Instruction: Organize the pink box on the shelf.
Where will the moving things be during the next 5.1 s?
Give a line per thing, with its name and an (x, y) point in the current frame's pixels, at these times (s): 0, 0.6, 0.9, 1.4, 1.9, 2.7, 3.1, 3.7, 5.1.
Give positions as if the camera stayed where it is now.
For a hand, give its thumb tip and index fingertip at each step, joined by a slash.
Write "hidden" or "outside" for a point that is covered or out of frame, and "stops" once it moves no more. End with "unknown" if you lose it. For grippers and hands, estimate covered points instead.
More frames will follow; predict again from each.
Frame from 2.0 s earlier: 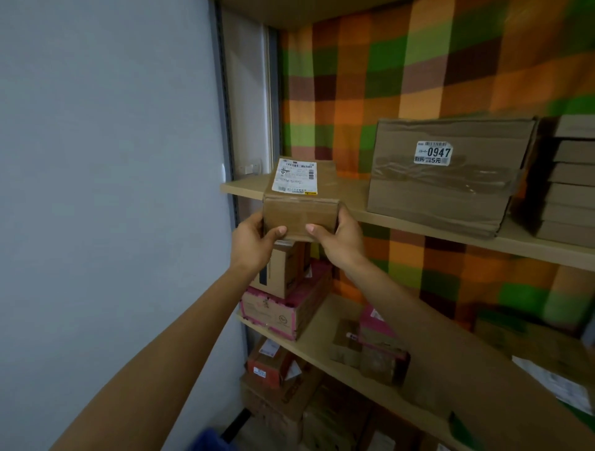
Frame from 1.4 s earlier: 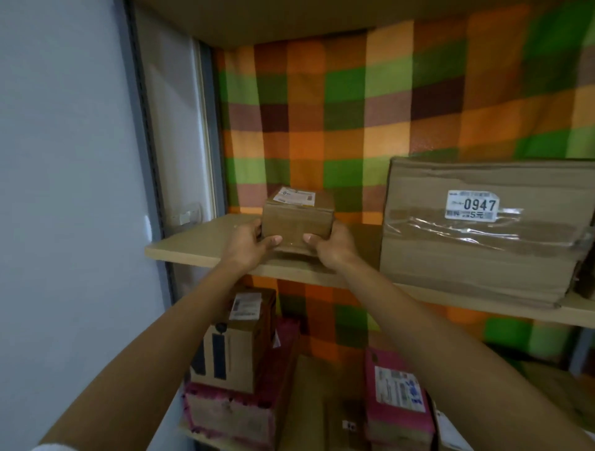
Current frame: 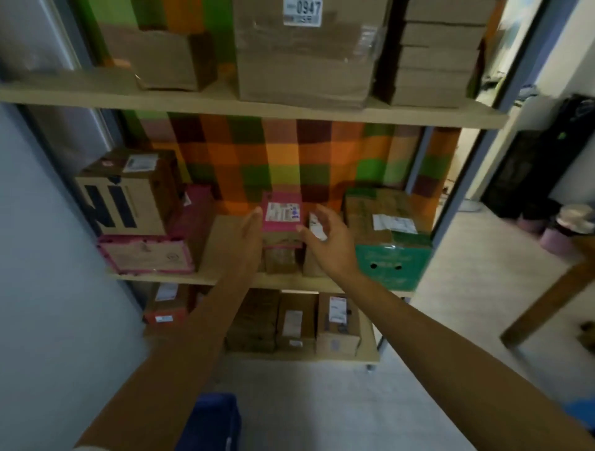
pink box with white label and blue handwriting: (283, 218) (283, 218) (283, 218) (280, 217) (279, 210) (359, 317) (292, 339) (192, 315) (162, 296)
left hand: (257, 206)/(267, 215) (305, 253)/(311, 254) (274, 231)/(280, 233) (258, 221)/(267, 231) (261, 218)/(264, 221) (345, 327)/(334, 305) (279, 357)/(271, 331) (187, 325)/(163, 303) (164, 311)/(122, 303)
right hand: (295, 223)/(312, 202) (347, 264)/(361, 254) (322, 241)/(337, 234) (294, 221)/(310, 224) (290, 216)/(296, 216) (375, 326)/(371, 312) (311, 351)/(312, 328) (205, 318)/(213, 283) (178, 296)/(178, 269)

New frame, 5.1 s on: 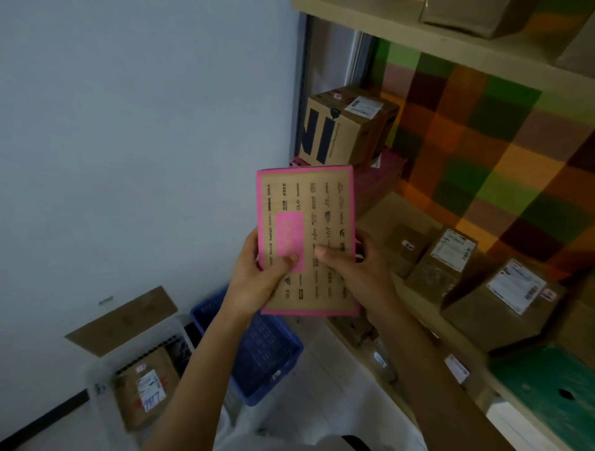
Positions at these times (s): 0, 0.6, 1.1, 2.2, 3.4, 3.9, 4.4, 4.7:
pink box with white label and blue handwriting: (308, 241) (283, 253) (276, 245) (314, 242) (291, 213) (294, 215) (310, 212) (299, 217)
left hand: (301, 256)/(278, 223) (277, 245)/(261, 212) (271, 244)/(276, 230) (259, 231)/(265, 226) (270, 236)/(251, 203) (277, 245)/(254, 199) (241, 223)/(264, 208) (272, 236)/(278, 229)
right hand: (319, 251)/(334, 226) (296, 250)/(301, 230) (288, 242)/(293, 218) (345, 238)/(332, 239) (312, 233)/(329, 210) (298, 247)/(327, 215) (371, 224)/(345, 218) (321, 235)/(340, 220)

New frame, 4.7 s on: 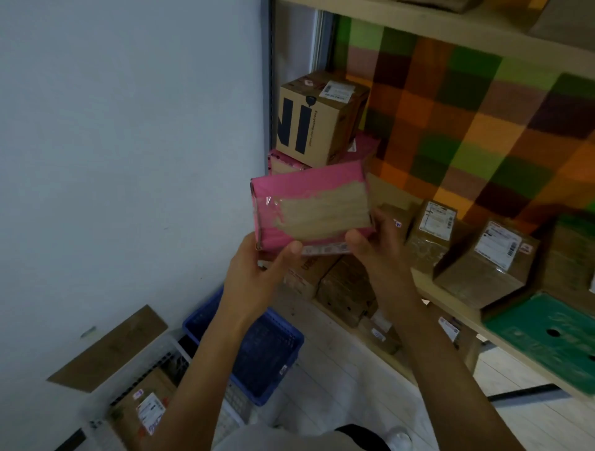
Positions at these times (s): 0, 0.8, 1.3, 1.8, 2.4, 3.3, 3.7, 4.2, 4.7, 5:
pink box with white label and blue handwriting: (312, 210) (314, 223) (322, 242) (400, 280) (468, 311) (482, 333) (509, 344) (476, 322) (470, 337) (458, 336)
left hand: (294, 234)/(289, 226) (293, 260)/(274, 232) (294, 250)/(293, 257) (395, 311)/(366, 272) (474, 377)/(404, 291) (456, 359)/(414, 293) (567, 396)/(466, 304) (460, 366)/(448, 331) (448, 371)/(419, 319) (423, 368)/(404, 332)
right hand: (344, 226)/(349, 207) (346, 225)/(340, 218) (334, 258)/(355, 227) (428, 270)/(429, 264) (489, 368)/(505, 293) (564, 331)/(561, 294) (519, 352)/(527, 321) (560, 358)/(513, 304) (517, 356)/(510, 346) (530, 349)/(482, 329)

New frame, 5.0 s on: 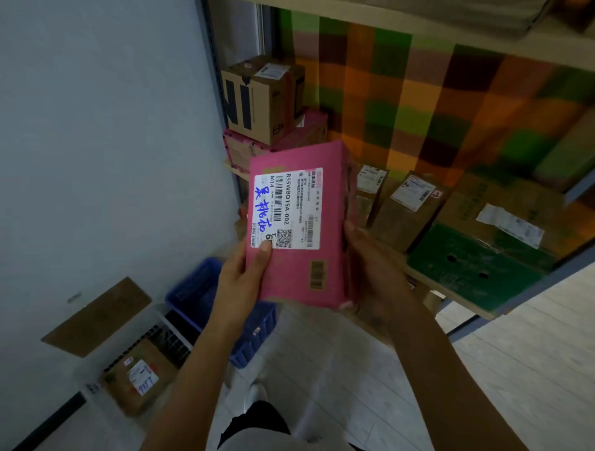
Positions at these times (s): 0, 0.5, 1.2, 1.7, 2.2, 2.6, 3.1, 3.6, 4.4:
pink box with white label and blue handwriting: (301, 224) (296, 256) (295, 253) (302, 246) (297, 249) (295, 247) (300, 243) (298, 242) (319, 224)
left hand: (270, 243)/(271, 229) (292, 251)/(289, 236) (285, 254)/(265, 239) (294, 258)/(272, 228) (301, 256)/(271, 222) (269, 244)/(275, 237) (291, 251)/(276, 221) (285, 251)/(270, 225) (257, 234)/(275, 221)
right hand: (341, 223)/(327, 223) (307, 248)/(309, 240) (329, 240)/(336, 228) (316, 254)/(334, 226) (311, 248)/(317, 222) (310, 244)/(328, 217) (321, 247)/(331, 226) (317, 246)/(328, 223) (368, 210)/(349, 206)

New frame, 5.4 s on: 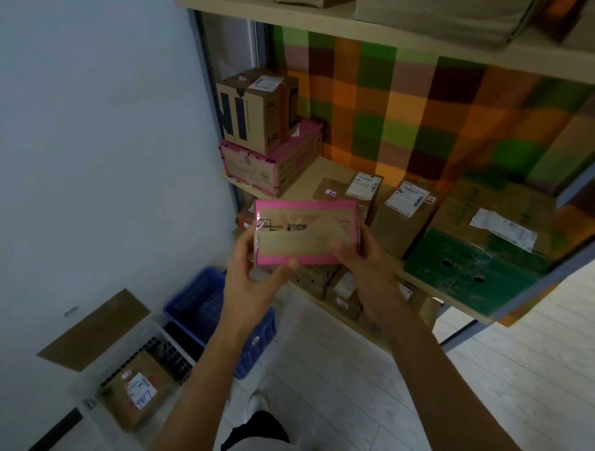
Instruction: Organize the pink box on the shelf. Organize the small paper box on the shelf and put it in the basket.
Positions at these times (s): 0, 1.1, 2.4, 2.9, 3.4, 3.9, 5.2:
pink box with white label and blue handwriting: (306, 232) (296, 210) outside outside outside stops
left hand: (293, 260)/(271, 224) (262, 227)/(240, 198) outside outside outside (286, 107)/(293, 106) (299, 187)/(302, 190)
right hand: (327, 235)/(333, 211) (339, 204)/(341, 199) outside outside outside (305, 118)/(308, 117) (307, 188)/(318, 187)

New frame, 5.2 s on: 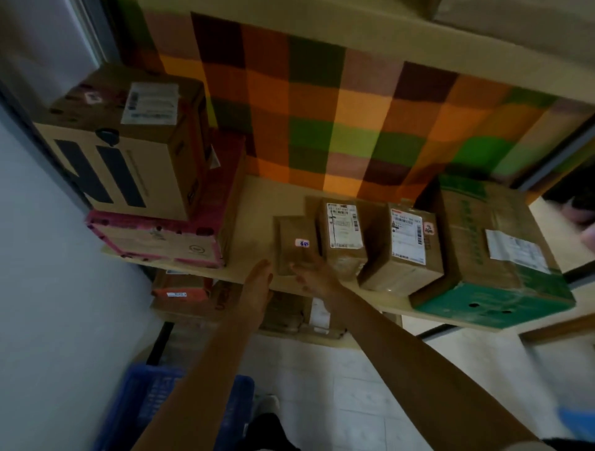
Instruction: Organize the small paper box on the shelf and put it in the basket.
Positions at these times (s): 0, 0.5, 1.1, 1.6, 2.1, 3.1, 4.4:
small brown paper box with little red-edged sticker: (297, 245) (296, 246) (283, 264) (294, 281) (343, 333) (357, 345) (349, 345)
left hand: (272, 264)/(272, 261) (283, 252)/(281, 256) (264, 268)/(266, 274) (285, 284)/(285, 296) (358, 373)/(337, 355) (408, 386)/(354, 352) (363, 389)/(344, 371)
right hand: (287, 264)/(294, 251) (285, 271)/(290, 256) (286, 273)/(290, 271) (296, 279)/(303, 274) (371, 352)/(369, 328) (408, 379)/(395, 327) (405, 363)/(387, 342)

